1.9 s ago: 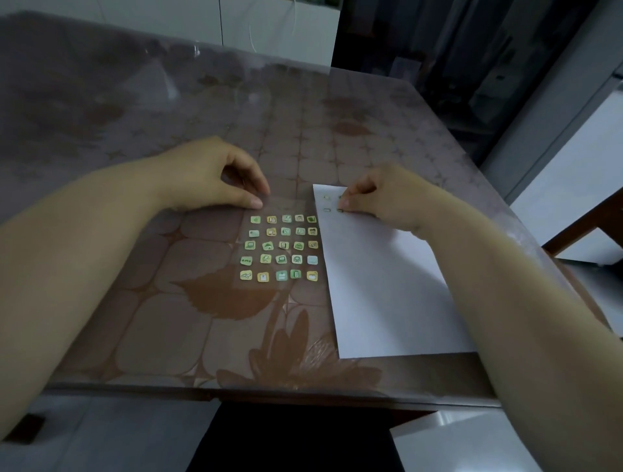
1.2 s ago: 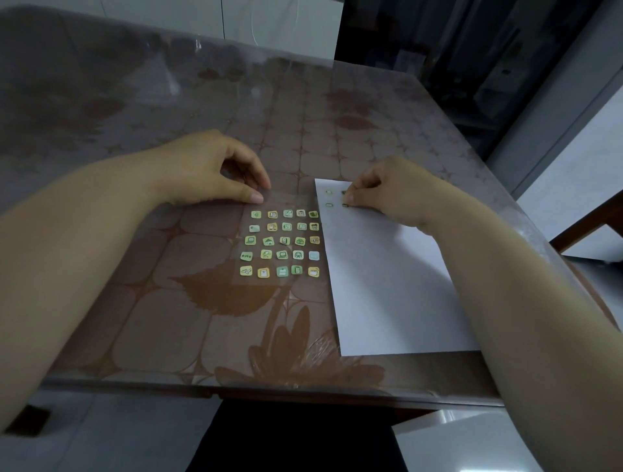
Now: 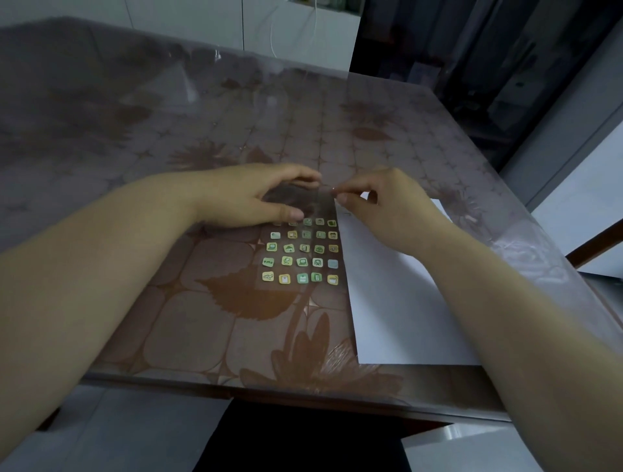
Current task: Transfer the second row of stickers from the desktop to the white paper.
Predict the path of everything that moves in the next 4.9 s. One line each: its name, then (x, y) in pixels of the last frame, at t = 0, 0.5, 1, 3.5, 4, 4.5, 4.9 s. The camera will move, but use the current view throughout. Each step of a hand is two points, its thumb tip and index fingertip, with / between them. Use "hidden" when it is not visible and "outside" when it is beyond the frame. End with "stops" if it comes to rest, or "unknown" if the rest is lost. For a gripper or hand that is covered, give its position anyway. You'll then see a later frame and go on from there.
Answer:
yellow-green sticker with dark icon: (332, 223) (332, 223) (332, 223) (330, 221) (354, 218) (376, 215) (376, 216)
left hand: (306, 219)/(327, 180) (297, 213)/(321, 184) (297, 215)/(316, 191) (293, 289)/(328, 178) (305, 277)/(340, 190) (291, 294)/(332, 243) (322, 256)/(342, 223)
right hand: (337, 191)/(325, 191) (324, 205)/(320, 201) (324, 206)/(323, 209) (326, 219)/(325, 215) unknown

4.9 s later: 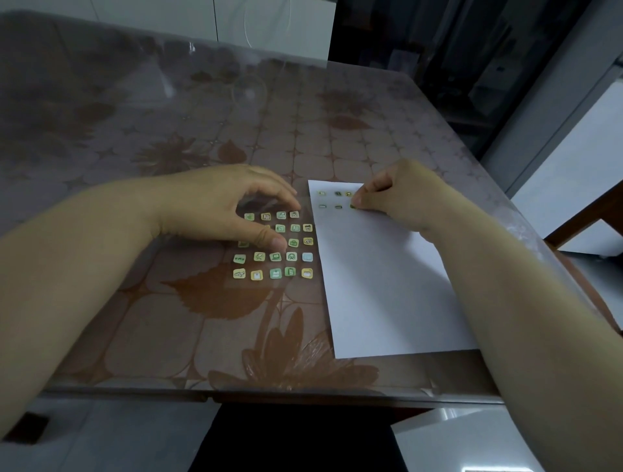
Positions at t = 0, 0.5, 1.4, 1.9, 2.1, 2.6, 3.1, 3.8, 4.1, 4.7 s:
small pale sticker: (294, 214) (294, 214) (291, 210) (382, 198) (373, 201) stops
small mint-green sticker: (281, 215) (281, 215) (281, 215) (281, 215) (281, 215) (281, 215) (281, 215) (303, 186) (383, 205) (384, 206)
left hand: (292, 249)/(316, 215) (291, 202)/(300, 211) (295, 208)/(298, 199) (287, 209)/(293, 204) (287, 212)/(292, 205) (288, 212)/(292, 202) (276, 199)/(288, 195) (274, 209)/(287, 192) (280, 207)/(286, 203) (274, 221)/(281, 213)
right hand: (349, 198)/(351, 200) (345, 199)/(358, 194) (290, 209)/(290, 210) (376, 199)/(380, 199) (367, 199)/(370, 198) (364, 200)/(369, 195) (326, 182)/(331, 185) (298, 185)/(299, 190) (378, 201)/(381, 200) (379, 199)/(384, 198)

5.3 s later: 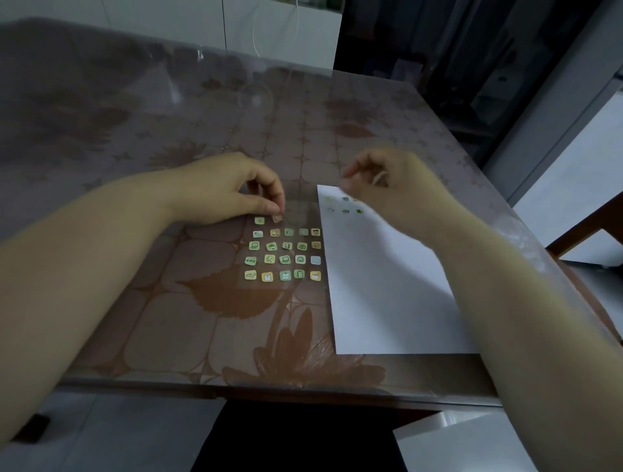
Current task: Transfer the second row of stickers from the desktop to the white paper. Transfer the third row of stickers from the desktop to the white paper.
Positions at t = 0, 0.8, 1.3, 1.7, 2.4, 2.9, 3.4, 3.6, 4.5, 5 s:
small orange sticker: (277, 218) (301, 182) (410, 210) (405, 214) stops
small lime-green sticker: (259, 220) (259, 220) (259, 220) (259, 220) (259, 220) (259, 220) (256, 221) (330, 159) (330, 221) (330, 222)
left hand: (283, 213)/(283, 216) (293, 183)/(300, 183) (291, 205)/(300, 197) (288, 206)/(299, 195) (279, 207)/(292, 192) (253, 198)/(273, 181) (257, 201)/(278, 186) (262, 204)/(278, 185) (265, 205)/(282, 188) (270, 207)/(286, 195)
right hand: (339, 181)/(342, 178) (301, 182)/(309, 189) (406, 212)/(410, 215) (402, 213)/(408, 214) (397, 217)/(424, 216) (269, 212)/(262, 210) (252, 218)/(250, 221) (321, 159)/(324, 163) (326, 218)/(334, 209) (286, 221)/(286, 220)

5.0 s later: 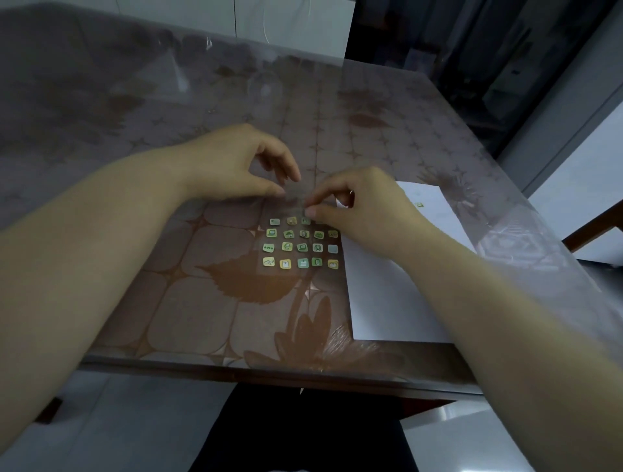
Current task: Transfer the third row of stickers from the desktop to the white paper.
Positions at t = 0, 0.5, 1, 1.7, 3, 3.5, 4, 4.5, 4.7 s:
small green sticker: (306, 220) (305, 219) (381, 153) (362, 212) hidden hidden (362, 211) stops
small yellow-orange sticker: (291, 220) (291, 220) (291, 220) (291, 220) (291, 220) (291, 219) (379, 170) (377, 211) (376, 212)
left hand: (287, 195)/(303, 182) (291, 206)/(300, 200) (291, 207)/(300, 199) (291, 208)/(300, 200) (290, 207)/(301, 198) (290, 207)/(305, 198) (288, 208)/(301, 198) stops
right hand: (304, 209)/(303, 207) (301, 213)/(295, 209) (373, 154)/(375, 154) (360, 207)/(361, 205) (316, 207)/(314, 207) (288, 217)/(288, 213) (375, 168)/(381, 180) (371, 205)/(378, 207) (372, 206)/(375, 207)

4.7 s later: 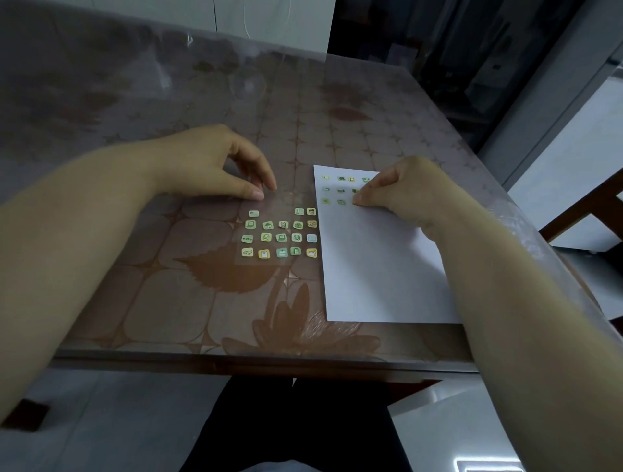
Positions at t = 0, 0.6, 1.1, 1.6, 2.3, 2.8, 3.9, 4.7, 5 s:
white paper sheet: (386, 242) (386, 242) (386, 242) (386, 242) (386, 242) (381, 241) (387, 241) (390, 243) (403, 254)
small pale green sticker: (299, 211) (299, 211) (298, 211) (378, 195) (376, 200) hidden (390, 199) stops
yellow sticker with dark icon: (311, 211) (311, 211) (311, 211) (311, 211) (311, 211) (310, 211) (394, 199) (392, 202) hidden
left hand: (267, 198)/(278, 189) (266, 200)/(279, 191) (268, 199)/(280, 190) (269, 201)/(281, 193) (267, 201)/(279, 192) (273, 196)/(291, 182) (307, 199)/(329, 191) (310, 224)/(347, 222) (297, 183)/(338, 170)
right hand: (350, 196)/(354, 197) (322, 188)/(320, 190) (292, 209)/(295, 208) (375, 192)/(373, 191) (370, 190)/(390, 175) (304, 212)/(302, 206) (389, 196)/(387, 195) (384, 192)/(403, 185) (333, 219)/(338, 206)

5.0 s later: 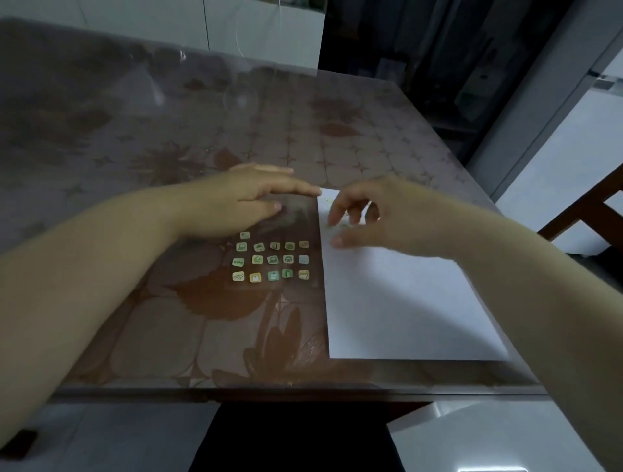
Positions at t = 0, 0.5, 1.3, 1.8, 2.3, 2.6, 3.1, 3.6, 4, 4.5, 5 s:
small amber sticker: (304, 244) (303, 244) (303, 245) (415, 193) (408, 226) (409, 226) hidden hidden hidden hidden hidden
green sticker with square icon: (289, 245) (289, 245) (289, 245) (289, 245) (289, 245) (289, 245) (289, 245) (287, 245) (338, 193) (334, 239) (332, 239)
left hand: (287, 203)/(328, 191) (288, 239)/(299, 227) (288, 241)/(301, 225) (290, 243)/(303, 227) (291, 243)/(304, 227) (294, 243)/(306, 226) (274, 221)/(293, 208) (276, 232)/(286, 221) stops
right hand: (324, 240)/(329, 226) (298, 244)/(299, 242) (298, 242)/(305, 247) (409, 187)/(415, 196) (402, 223)/(401, 230) (400, 226)/(403, 229) (328, 227)/(342, 220) (279, 245)/(279, 242) (331, 191)/(334, 196) (329, 238)/(325, 230) (321, 238)/(339, 214)

